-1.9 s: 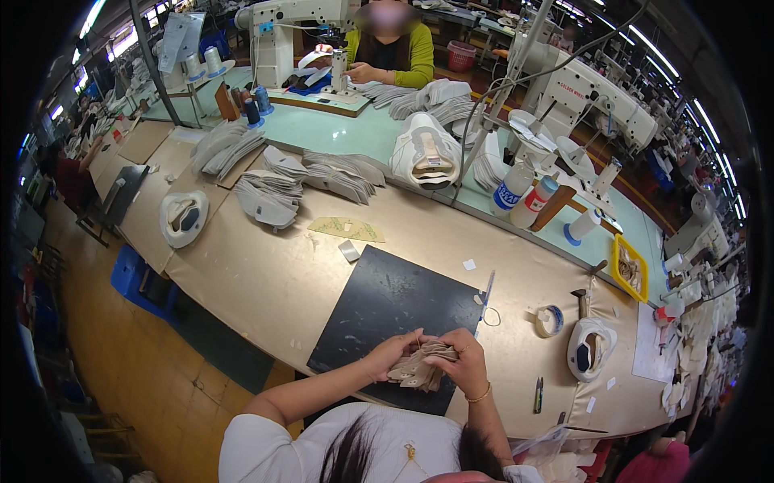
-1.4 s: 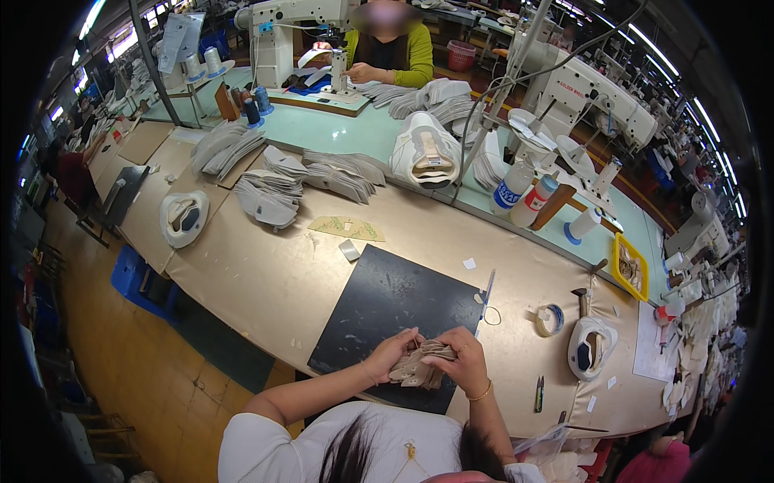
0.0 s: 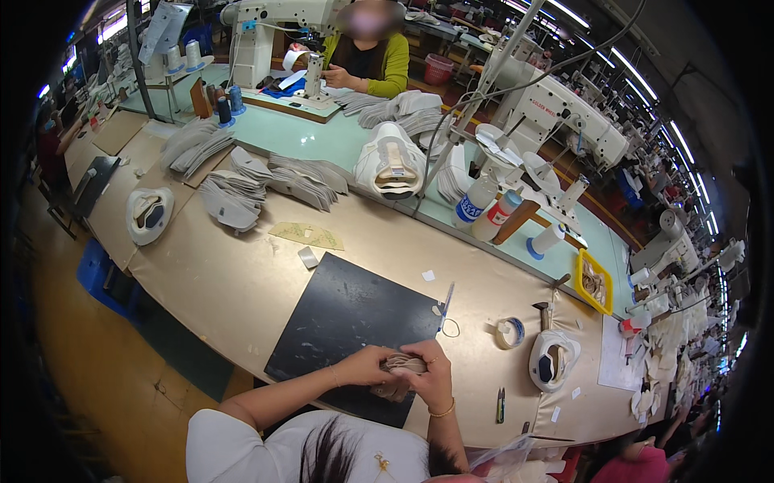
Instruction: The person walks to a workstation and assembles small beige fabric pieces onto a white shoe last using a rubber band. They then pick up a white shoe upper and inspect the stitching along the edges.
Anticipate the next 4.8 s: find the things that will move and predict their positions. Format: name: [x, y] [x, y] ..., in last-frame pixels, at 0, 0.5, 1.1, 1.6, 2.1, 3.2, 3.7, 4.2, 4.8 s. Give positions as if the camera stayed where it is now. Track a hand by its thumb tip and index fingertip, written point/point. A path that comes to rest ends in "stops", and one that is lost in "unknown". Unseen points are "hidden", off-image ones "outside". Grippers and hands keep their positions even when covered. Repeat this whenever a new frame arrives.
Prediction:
bundle of small beige fabric pieces: [398, 373] [378, 355] [497, 326] [604, 289] [599, 289] stops
left hand: [398, 382]/[403, 363] [386, 348]/[388, 341] [407, 344]/[404, 317] [401, 365]/[409, 348] [408, 365]/[417, 348] unknown
right hand: [391, 372]/[405, 348] [394, 360]/[405, 335] [521, 324]/[529, 317] [621, 291]/[615, 293] [618, 291]/[614, 290] [330, 379]/[325, 368] [326, 371]/[324, 367] stops

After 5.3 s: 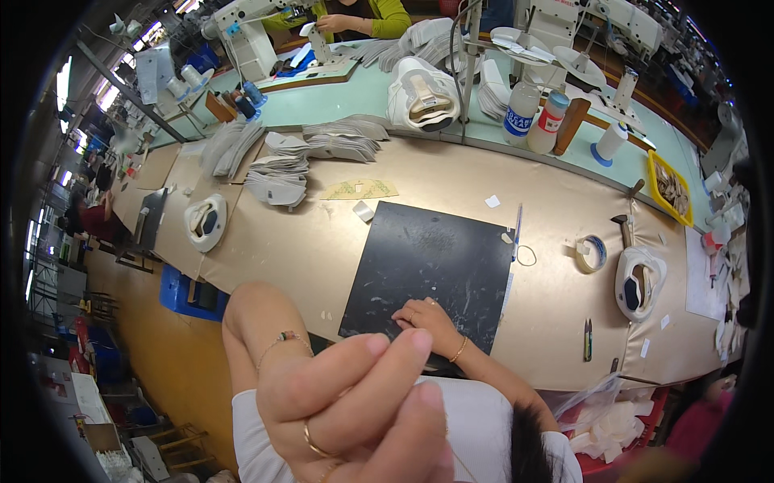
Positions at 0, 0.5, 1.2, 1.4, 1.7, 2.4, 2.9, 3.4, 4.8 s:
banded bundle of grey fabric panels: [276, 188] [276, 188] [276, 188] [284, 186] [283, 187] [261, 218] [282, 250] [384, 257] [451, 299]
left hand: [429, 435]/[437, 447] [432, 320]/[456, 290] [277, 208]/[278, 206] [264, 201]/[276, 203] [268, 188]/[274, 192] [248, 223]/[256, 216] [266, 253]/[295, 223] [366, 244]/[405, 242] [454, 321]/[451, 283]
right hand: [401, 322]/[397, 319] [409, 321]/[406, 317] [404, 317]/[400, 314] [404, 314]/[401, 312] [403, 315]/[401, 311] [402, 314]/[399, 311] [403, 310]/[400, 306] [450, 286]/[449, 279] [457, 312]/[466, 306]

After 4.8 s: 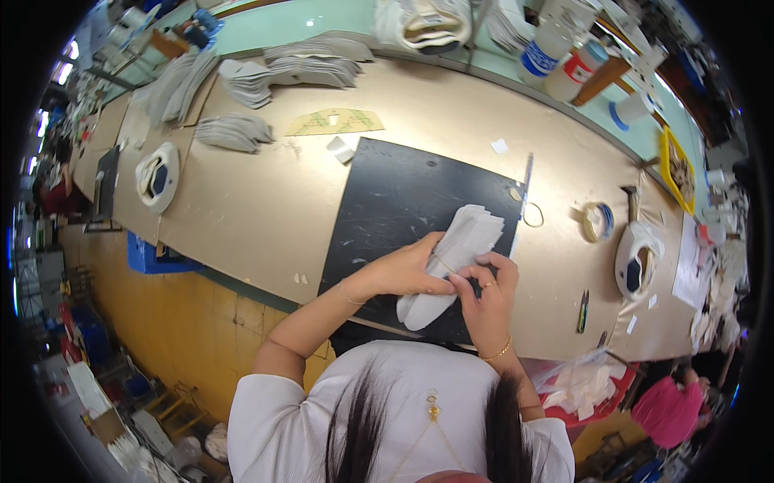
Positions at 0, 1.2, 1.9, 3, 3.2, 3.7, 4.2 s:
banded bundle of grey fabric panels: [449, 266] [466, 136] [464, 126] stops
white shoe upper: [157, 175] [157, 175] [157, 175] [168, 229] [180, 233] [183, 201] [159, 209]
left hand: [452, 292]/[445, 239] [466, 133]/[470, 96] [213, 138]/[179, 137] [134, 216]/[135, 209] [141, 207]/[142, 195] [176, 189]/[156, 184] [148, 192]/[136, 194]
right hand: [453, 280]/[465, 274] [442, 273]/[445, 260] [413, 278]/[411, 270] [410, 272]/[408, 267] [407, 274]/[405, 270] [388, 290]/[387, 287] [485, 269]/[487, 262]

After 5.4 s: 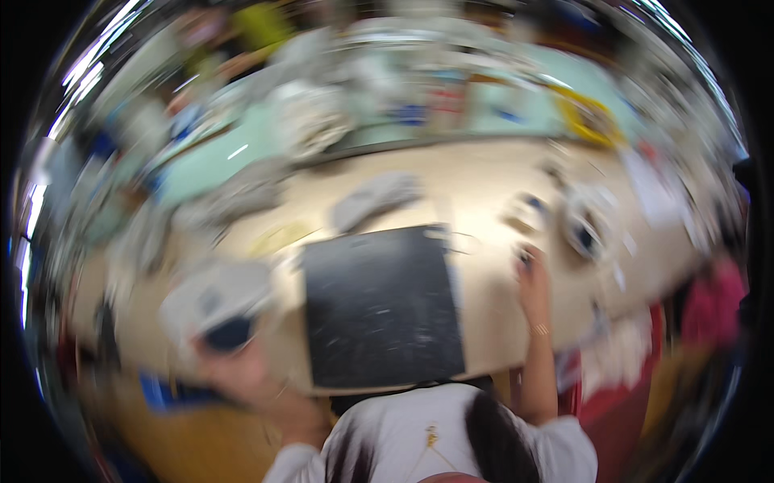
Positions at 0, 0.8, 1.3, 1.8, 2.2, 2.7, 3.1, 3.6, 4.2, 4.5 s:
white shoe upper: [219, 305] [260, 308] [279, 310] [279, 319] [285, 324] [286, 324] [278, 325] [276, 324] [277, 325] [263, 323]
green and black thread snips: [526, 258] [420, 251] [408, 270] [370, 299] [348, 306] [349, 313] [333, 320] [331, 322] [336, 321] [339, 321]
left hand: [192, 344]/[189, 290] [344, 300]/[303, 256] [377, 312]/[322, 265] [326, 341]/[285, 282] [284, 387]/[264, 303] [291, 392]/[258, 317] [322, 396]/[274, 328] [325, 396]/[279, 331] [328, 390]/[282, 331] [339, 367]/[306, 350]
right hand: [516, 264]/[519, 248] [422, 251]/[425, 228] [415, 258]/[419, 238] [361, 303]/[358, 276] [345, 314]/[336, 286] [351, 323]/[339, 295] [344, 330]/[327, 304] [345, 330]/[328, 303] [351, 327]/[331, 304] [356, 324]/[337, 304]

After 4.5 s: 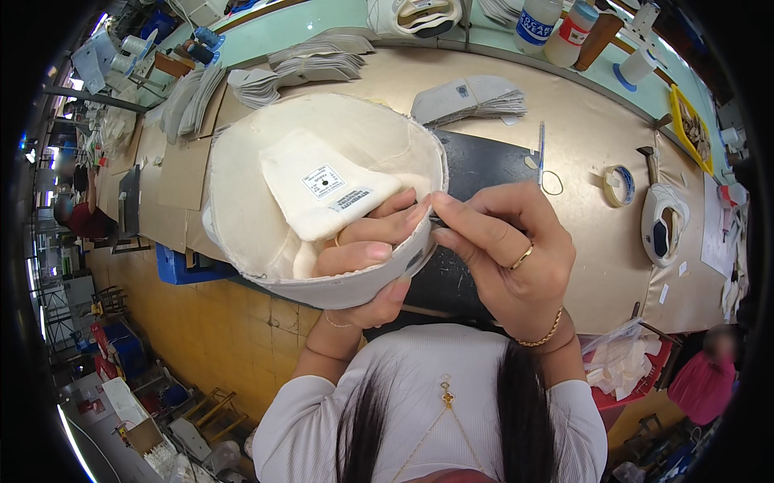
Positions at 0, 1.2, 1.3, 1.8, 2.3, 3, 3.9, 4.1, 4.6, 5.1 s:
white shoe upper: [327, 202] [334, 208] [322, 209] [335, 218] [333, 218] [323, 210] [340, 218] [336, 220] [321, 223] [335, 225]
green and black thread snips: [443, 223] [436, 223] [437, 222] [439, 219] [426, 230] [431, 225] [425, 232] [424, 233] [432, 228] [429, 235]
left hand: [404, 281]/[377, 251] [405, 278]/[377, 220] [410, 268]/[393, 227] [405, 269]/[387, 212] [405, 281]/[403, 210] [408, 263]/[398, 218] [412, 275]/[408, 204] [412, 269]/[407, 206] [422, 262]/[429, 206] [420, 281]/[421, 200]
right hand: [446, 232]/[438, 199] [433, 237]/[430, 196] [435, 236]/[432, 196] [436, 231]/[432, 196] [424, 245]/[424, 201] [435, 238]/[430, 202] [428, 248]/[418, 209] [429, 251]/[419, 207] [434, 238]/[431, 207] [428, 252]/[421, 211]

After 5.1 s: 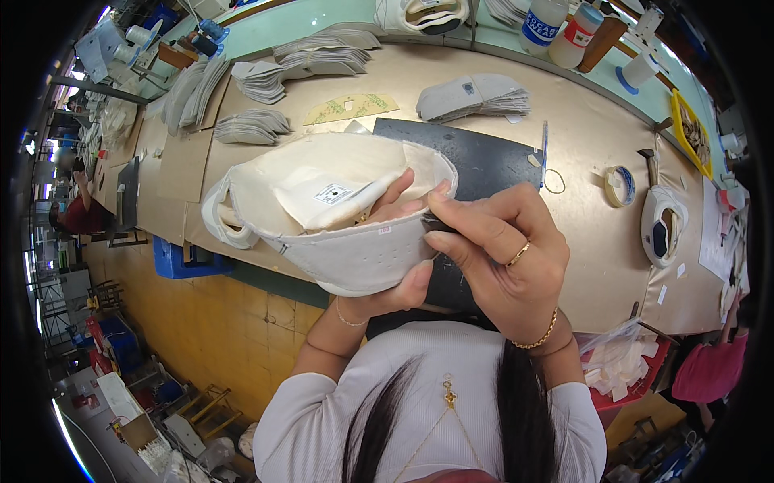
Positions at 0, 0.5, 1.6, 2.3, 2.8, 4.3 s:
white shoe upper: [342, 214] [336, 211] [333, 217] [323, 209] [340, 215] [345, 216]
green and black thread snips: [439, 225] [440, 222] [429, 227] [432, 223] [424, 228] [420, 231]
left hand: [427, 273]/[429, 191] [431, 262]/[436, 193] [426, 281]/[428, 187] [428, 260]/[435, 199] [430, 281]/[433, 195] [431, 301]/[414, 197]
right hand: [436, 242]/[432, 199] [441, 238]/[438, 197] [435, 242]/[425, 203] [439, 232]/[437, 203] [431, 243]/[420, 207] [428, 245]/[415, 209]

